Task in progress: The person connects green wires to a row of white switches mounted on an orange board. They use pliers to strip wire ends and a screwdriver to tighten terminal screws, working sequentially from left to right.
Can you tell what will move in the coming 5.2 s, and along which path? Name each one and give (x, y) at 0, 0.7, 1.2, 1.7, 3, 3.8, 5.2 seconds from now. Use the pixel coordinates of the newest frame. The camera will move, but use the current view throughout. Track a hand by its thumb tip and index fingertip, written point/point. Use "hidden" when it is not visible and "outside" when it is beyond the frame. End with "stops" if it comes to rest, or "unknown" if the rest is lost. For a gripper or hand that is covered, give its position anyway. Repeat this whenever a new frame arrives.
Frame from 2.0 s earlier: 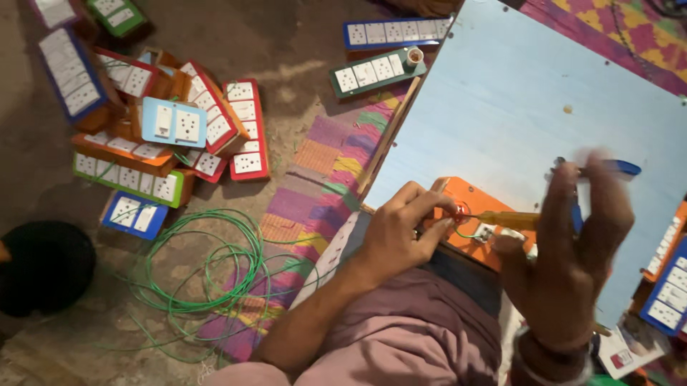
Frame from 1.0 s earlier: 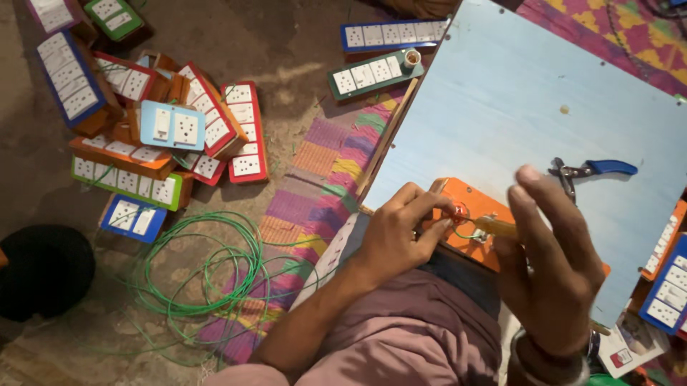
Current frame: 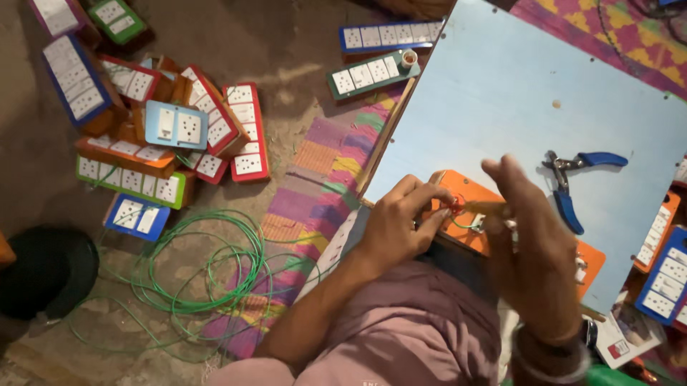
yellow-handled screwdriver: (488, 208) (507, 212) (501, 203) (493, 205) hidden (505, 195) hidden
blue-handled wire stripper pliers: (570, 174) (570, 174) (570, 174) (570, 174) (570, 174) (570, 174) (526, 351)
long coiled green wire: (204, 267) (204, 267) (204, 267) (204, 267) (204, 267) (237, 254) (287, 267)
left hand: (446, 212)/(452, 199) (448, 213)/(449, 200) (447, 214)/(450, 199) (445, 217)/(449, 199) (440, 223)/(437, 203) (429, 276)/(408, 260) (473, 301)/(492, 288)
right hand: (492, 209)/(505, 168) (505, 208)/(546, 173) (531, 209)/(531, 169) (517, 205)/(519, 177) (536, 214)/(549, 193) (438, 292)/(450, 275) (492, 385)/(503, 312)

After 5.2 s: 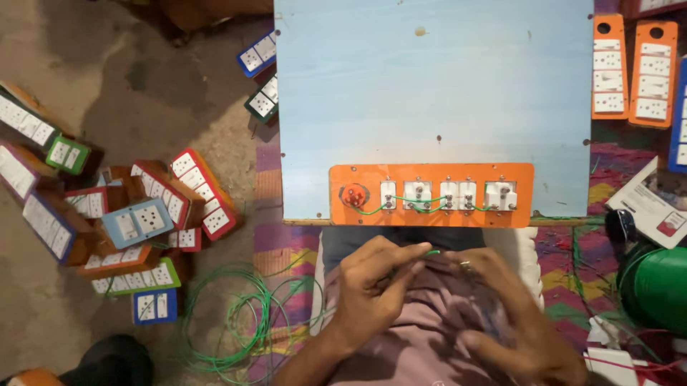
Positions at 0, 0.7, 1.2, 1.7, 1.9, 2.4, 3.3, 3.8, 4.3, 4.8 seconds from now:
blue-handled wire stripper pliers: (481, 292) (459, 299) (474, 310) (480, 82) (467, 101) stops
long coiled green wire: (231, 318) (245, 311) (240, 314) (257, 301) (245, 295) (236, 304) (252, 286) (251, 282) (247, 289) (240, 296)
left hand: (414, 266)/(422, 247) (423, 271)/(431, 263) (456, 291)/(421, 286) (442, 261)/(455, 241) (442, 256)/(447, 237) (448, 259)/(465, 231) (476, 237)/(484, 217) (480, 236)/(487, 216) (480, 232)/(478, 228) (478, 234)/(475, 231)
right hand: (466, 336)/(458, 258) (457, 321)/(455, 261) (469, 338)/(465, 272) (473, 122)/(483, 66) (523, 162)/(534, 164) (498, 221)/(514, 206) (505, 222)/(511, 209) (504, 221)/(509, 210) (501, 215)/(519, 219) (500, 210)/(512, 215)

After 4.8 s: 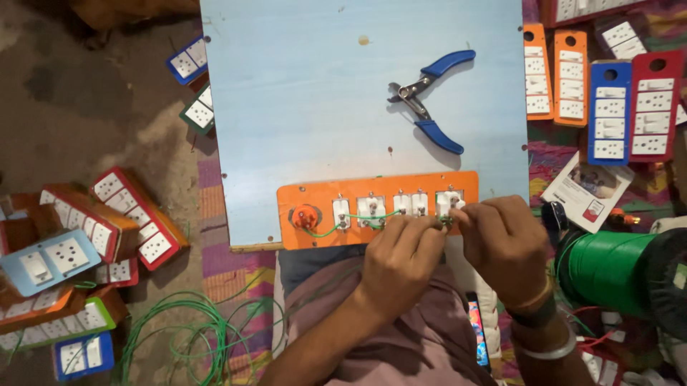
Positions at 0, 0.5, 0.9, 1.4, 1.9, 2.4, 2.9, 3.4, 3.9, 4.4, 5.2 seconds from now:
long coiled green wire: (179, 339) (180, 341) (177, 338) (169, 340) (163, 329) (167, 357) (142, 375) (139, 375) (137, 357) (127, 359) (140, 354)
left hand: (438, 234)/(435, 232) (442, 229)/(435, 230) (439, 230)/(432, 232) (436, 225)/(432, 228) (432, 230)/(434, 224) (451, 220)/(440, 218) (442, 228)/(455, 208) (450, 206)/(447, 203) (449, 221)/(447, 213) (444, 218)/(438, 210) (452, 217)/(451, 206)
right hand: (457, 206)/(470, 211) (480, 208)/(478, 210) (459, 204)/(475, 215) (460, 206)/(476, 214) (463, 214)/(472, 220) (480, 185)/(475, 201) (447, 176)/(439, 165) (448, 154)/(437, 145) (357, 53)/outside (353, 60)/(355, 6) (335, 23)/outside

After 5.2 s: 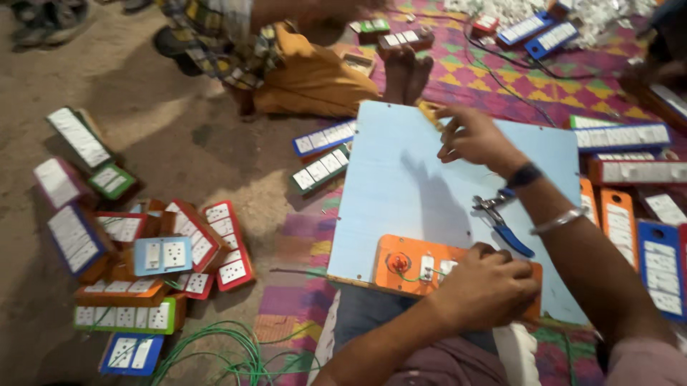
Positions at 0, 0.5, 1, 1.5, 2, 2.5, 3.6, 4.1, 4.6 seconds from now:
yellow-handled screwdriver: (432, 117) (617, 310) (617, 325) (616, 324) (601, 318) (595, 313) (469, 247) stops
blue-handled wire stripper pliers: (497, 212) (497, 212) (497, 212) (497, 212) (497, 212) (497, 212) (511, 215) (627, 306) (484, 353)
long coiled green wire: (209, 355) (272, 343) (303, 335) (309, 341) (299, 338) (301, 337) (237, 373) (246, 366) (256, 364)
left hand: (522, 303)/(521, 293) (522, 299)/(517, 295) (541, 298)/(533, 293) (537, 302)/(532, 295) (542, 301)/(535, 296) (535, 302)/(533, 298) (466, 352)/(464, 342) (437, 327)/(459, 303) (446, 317)/(463, 288)
right hand: (444, 142)/(435, 122) (587, 310)/(620, 295) (585, 311)/(672, 327) (578, 309)/(671, 338) (609, 323)/(634, 306) (607, 315)/(609, 310) (511, 242)/(503, 199) (592, 315)/(573, 277) (504, 370)/(462, 326)

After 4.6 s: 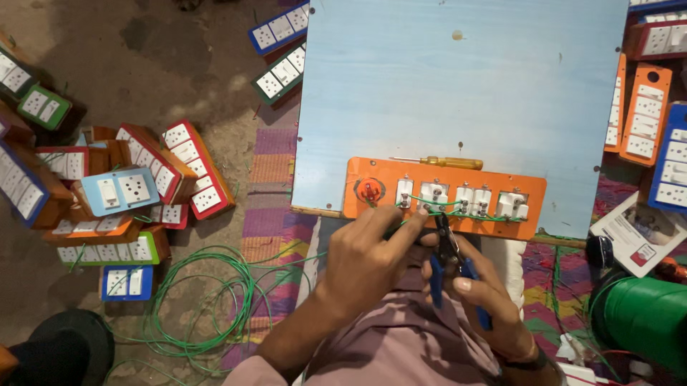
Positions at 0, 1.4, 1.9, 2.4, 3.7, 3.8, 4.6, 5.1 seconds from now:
blue-handled wire stripper pliers: (453, 263) (449, 290) (530, 311) (530, 282) (546, 283) (584, 272) (493, 113) (493, 113)
short green wire piece: hidden (474, 228) (474, 228) (514, 231) (542, 236) (508, 221) (441, 236) (461, 216)
left hand: (406, 239)/(424, 209) (410, 267)/(425, 248) (455, 279)/(406, 274) (509, 238)/(510, 222) (555, 258)/(525, 237) (548, 253)/(497, 234) (451, 244)/(447, 237) (446, 223)/(443, 215)
right hand: (464, 285)/(430, 240) (435, 305)/(441, 254) (485, 333)/(520, 273) (496, 297)/(542, 235) (522, 297)/(557, 248) (542, 288)/(588, 239) (472, 252)/(472, 238) (468, 233)/(478, 222)

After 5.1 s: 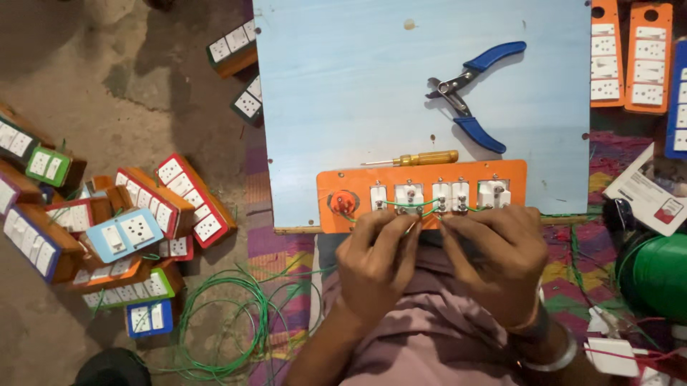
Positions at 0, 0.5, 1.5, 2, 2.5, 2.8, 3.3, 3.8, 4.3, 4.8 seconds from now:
short green wire piece: (432, 214) (432, 210) (431, 208) (427, 211) (428, 210) (431, 210) (444, 207) (437, 207) stops
left hand: (416, 224)/(409, 218) (430, 214)/(422, 203) (431, 212)/(423, 201) (423, 213)/(425, 200) (422, 214)/(423, 201) (429, 216)/(425, 203) (426, 211)/(418, 204) (423, 214)/(417, 206) (426, 215)/(417, 204) (400, 232)/(403, 198)
right hand: (446, 230)/(451, 218) (440, 224)/(444, 209) (443, 219)/(447, 202) (447, 216)/(445, 199) (449, 215)/(448, 201) (444, 213)/(444, 201) (459, 213)/(462, 206) (454, 211)/(456, 205) (448, 212)/(450, 208) (450, 209)/(450, 208)

